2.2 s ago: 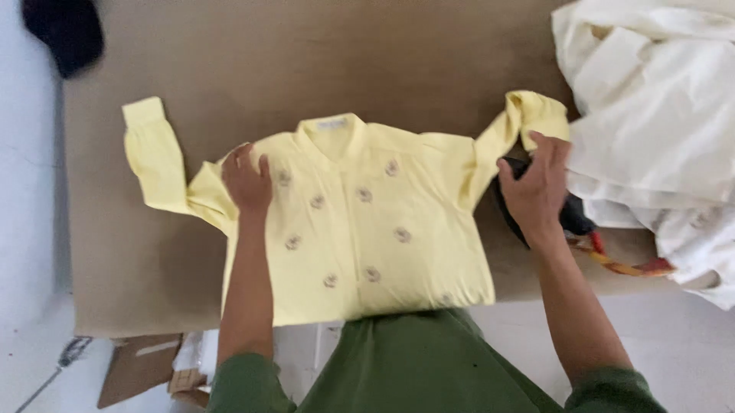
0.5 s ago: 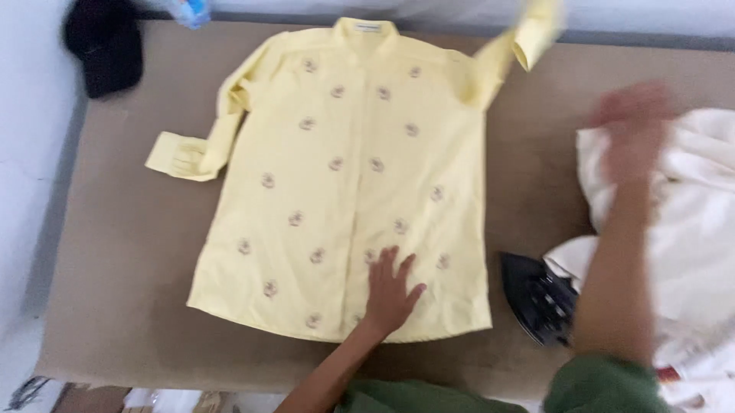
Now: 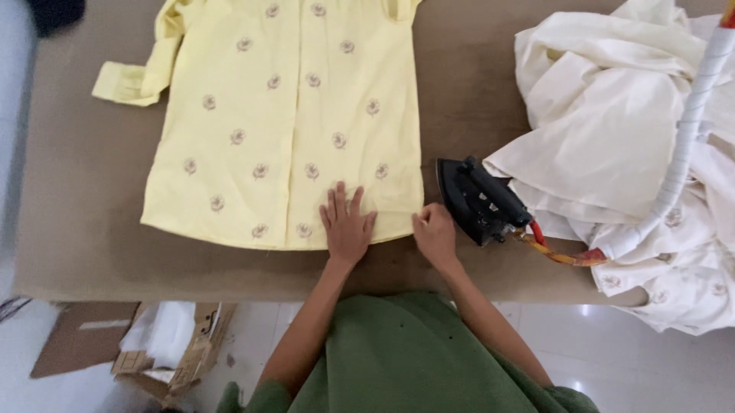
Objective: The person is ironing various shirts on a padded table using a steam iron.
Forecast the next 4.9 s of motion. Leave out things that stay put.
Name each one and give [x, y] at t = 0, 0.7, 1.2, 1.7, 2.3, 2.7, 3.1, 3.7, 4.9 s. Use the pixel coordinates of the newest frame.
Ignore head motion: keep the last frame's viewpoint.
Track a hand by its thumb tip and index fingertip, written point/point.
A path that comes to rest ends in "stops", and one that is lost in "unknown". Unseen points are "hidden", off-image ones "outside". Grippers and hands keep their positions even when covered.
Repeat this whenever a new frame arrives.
yellow embroidered shirt: [296, 98] [297, 94] [296, 95] [301, 93] [296, 106] [296, 106] [298, 123] [288, 84] [288, 84]
black steam iron: [480, 201] [480, 201] [480, 201] [451, 170] [422, 119] [430, 203] [407, 226] [339, 265] [353, 186]
left hand: [375, 213]/[361, 190] [396, 215]/[389, 200] [434, 238]/[437, 214] [437, 228]/[434, 224] [440, 242]/[442, 222] [361, 239]/[376, 244] [294, 235]/[296, 238] [246, 275]/[230, 267] [267, 267]/[273, 261]
right hand: [418, 217]/[427, 219] [412, 220]/[425, 224] [443, 224]/[454, 218] [433, 144]/[459, 157] [397, 81]/[423, 93] [409, 174]/[433, 181] [377, 225]/[406, 213] [298, 282]/[320, 256] [312, 187]/[344, 178]

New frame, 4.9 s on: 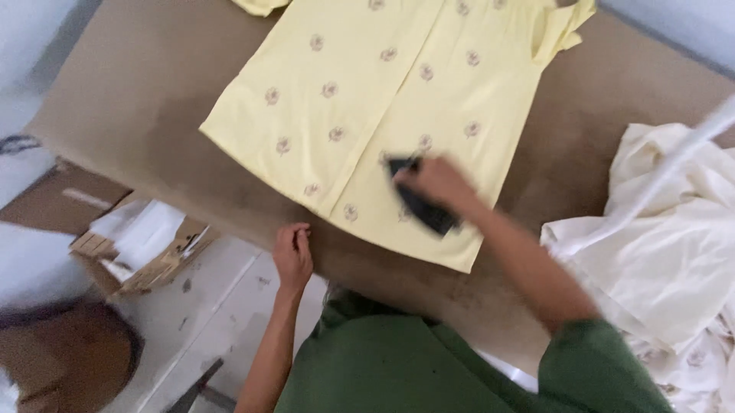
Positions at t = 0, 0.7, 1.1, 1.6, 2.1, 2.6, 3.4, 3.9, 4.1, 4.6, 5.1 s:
yellow embroidered shirt: [413, 63] [413, 63] [413, 63] [413, 63] [413, 63] [413, 63] [386, 74] [399, 82] stops
black steam iron: [425, 195] [412, 254] [438, 182] [438, 182] [417, 104] [374, 82] [270, 178] [215, 140] [203, 125] [224, 151] [227, 145]
left hand: [299, 230]/[306, 226] [329, 230]/[337, 217] [317, 207]/[321, 205] [316, 212]/[322, 210] [326, 211]/[327, 211] [317, 224]/[325, 219] [215, 124]/[209, 135] [186, 98]/[174, 80] [147, 76]/[134, 63] [195, 103]/[176, 81] [249, 45]/[252, 43]
right hand: [389, 179]/[416, 182] [383, 243]/[405, 232] [381, 185]/[384, 185] [376, 203]/[388, 190] [418, 85]/[437, 74] [371, 45]/[400, 50] [240, 175]/[266, 173] [183, 134]/[216, 131] [166, 117]/[200, 115] [189, 145]/[225, 144] [184, 137]/[223, 135]

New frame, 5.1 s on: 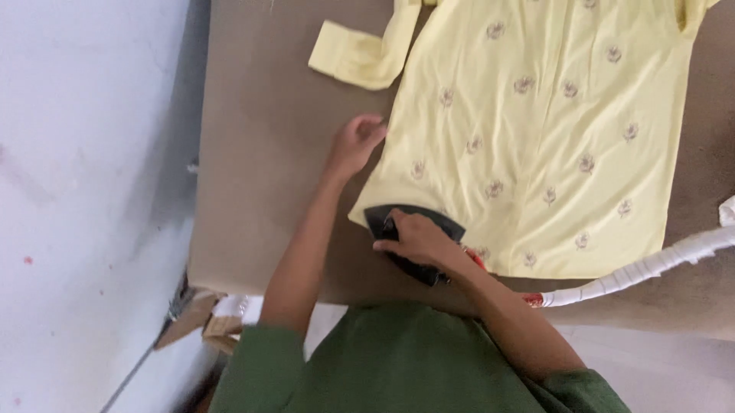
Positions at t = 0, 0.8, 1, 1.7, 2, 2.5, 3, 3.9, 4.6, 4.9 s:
black steam iron: [415, 241] [451, 100] [452, 28] [441, 191] [478, 113] [423, 221] [602, 172] [516, 240] [704, 244] [708, 217]
left hand: [383, 125]/[373, 117] [391, 142]/[377, 130] [361, 199]/[364, 207] [331, 206]/[327, 209] [336, 210]/[323, 200] [370, 130]/[369, 125] [404, 133]/[394, 105] [367, 215]/[349, 218] [347, 213]/[335, 215] [353, 227]/[338, 224]
right hand: [373, 249]/[391, 225] [430, 81]/[442, 89] outside/[450, 12] [403, 179]/[416, 171] [451, 80]/[470, 78] [380, 212]/[392, 204] [587, 129]/[608, 152] [500, 209]/[517, 201] [703, 207]/outside [655, 230]/[695, 224]

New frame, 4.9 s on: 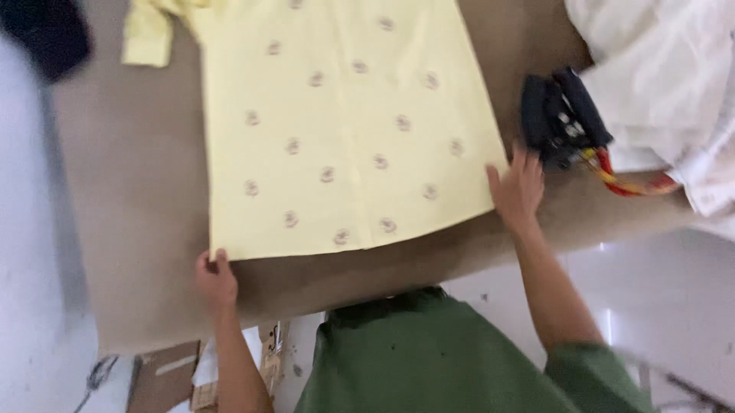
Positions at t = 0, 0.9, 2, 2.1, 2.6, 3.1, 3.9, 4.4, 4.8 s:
yellow embroidered shirt: [342, 92] [322, 267] outside outside outside outside hidden hidden hidden
black steam iron: [563, 117] [563, 117] [563, 117] [563, 117] [563, 117] [563, 117] [537, 117] [371, 137] [291, 139]
cream embroidered shirt: [660, 69] [660, 69] [660, 69] [660, 69] [660, 69] [660, 69] [660, 69] [674, 23] [605, 102]
left hand: [219, 251]/[213, 254] [216, 244]/[205, 225] outside outside outside [449, 383]/[452, 371] [593, 156]/[575, 142] [444, 119]/[426, 114] [519, 230]/[508, 215]
right hand: [499, 158]/[525, 138] [392, 217]/[399, 178] outside outside outside outside [673, 167]/[678, 162] [611, 158]/[610, 166] [519, 290]/[517, 287]

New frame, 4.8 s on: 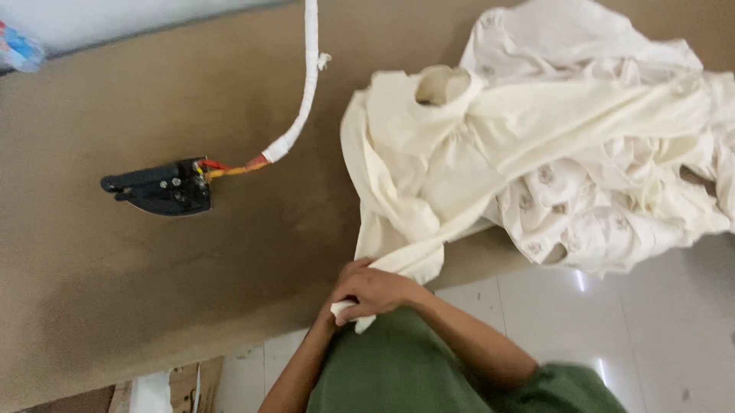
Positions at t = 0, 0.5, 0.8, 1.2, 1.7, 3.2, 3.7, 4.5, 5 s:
cream embroidered shirt: [442, 155] [364, 224] [292, 257] [277, 261] [288, 263] outside [158, 348] [187, 306] [180, 307]
left hand: [374, 268]/[371, 254] [271, 282]/[264, 276] [210, 274]/[177, 268] [246, 295]/[225, 282] [238, 256]/[247, 263] unknown
right hand: [332, 321]/[337, 320] [328, 250]/[327, 224] [326, 237]/[336, 195] [310, 302]/[286, 265] [281, 218]/[269, 204] outside [392, 261]/[391, 244] [393, 223]/[403, 223] [401, 216]/[408, 222]

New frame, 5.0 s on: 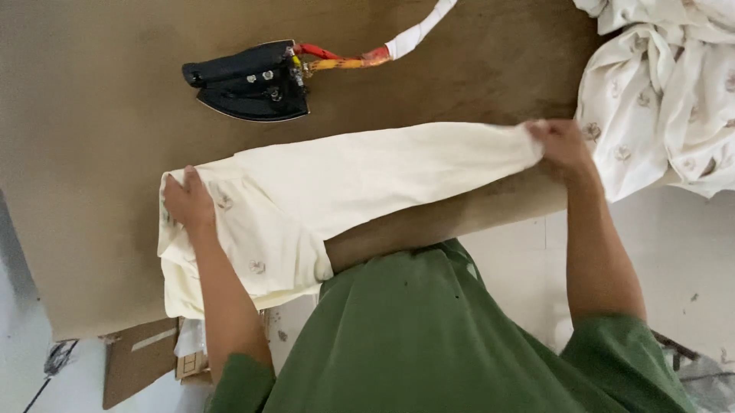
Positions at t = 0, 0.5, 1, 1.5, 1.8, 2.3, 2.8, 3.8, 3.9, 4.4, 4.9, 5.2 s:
black steam iron: [250, 84] [250, 84] [250, 84] [250, 84] [250, 84] [250, 84] [242, 84] [487, 140] [446, 171] [373, 140] [334, 163] [244, 167]
cream embroidered shirt: [258, 229] [262, 223] [261, 222] [262, 215] [250, 222] [250, 220] [252, 215] [252, 215] [252, 215] [270, 213] [274, 218] [269, 222]
left hand: [185, 166]/[173, 177] [184, 166]/[179, 178] [181, 171]/[182, 185] [179, 167]/[169, 181] [291, 158]/[266, 149] [334, 162]/[309, 140] [368, 192]/[358, 178] [323, 229]/[335, 200] [323, 226]/[331, 196] [201, 183]/[167, 171] [190, 174]/[164, 165] [171, 187]/[137, 181]
right hand: [530, 125]/[534, 133] [536, 101]/[556, 117] [527, 92]/[534, 102] [533, 73]/[540, 85] [527, 76]/[537, 90] [531, 86]/[555, 85] [209, 87]/[202, 48] [470, 162]/[489, 144] [424, 196]/[437, 171] [329, 141]/[363, 122] [287, 165]/[321, 149] [187, 176]/[221, 158]

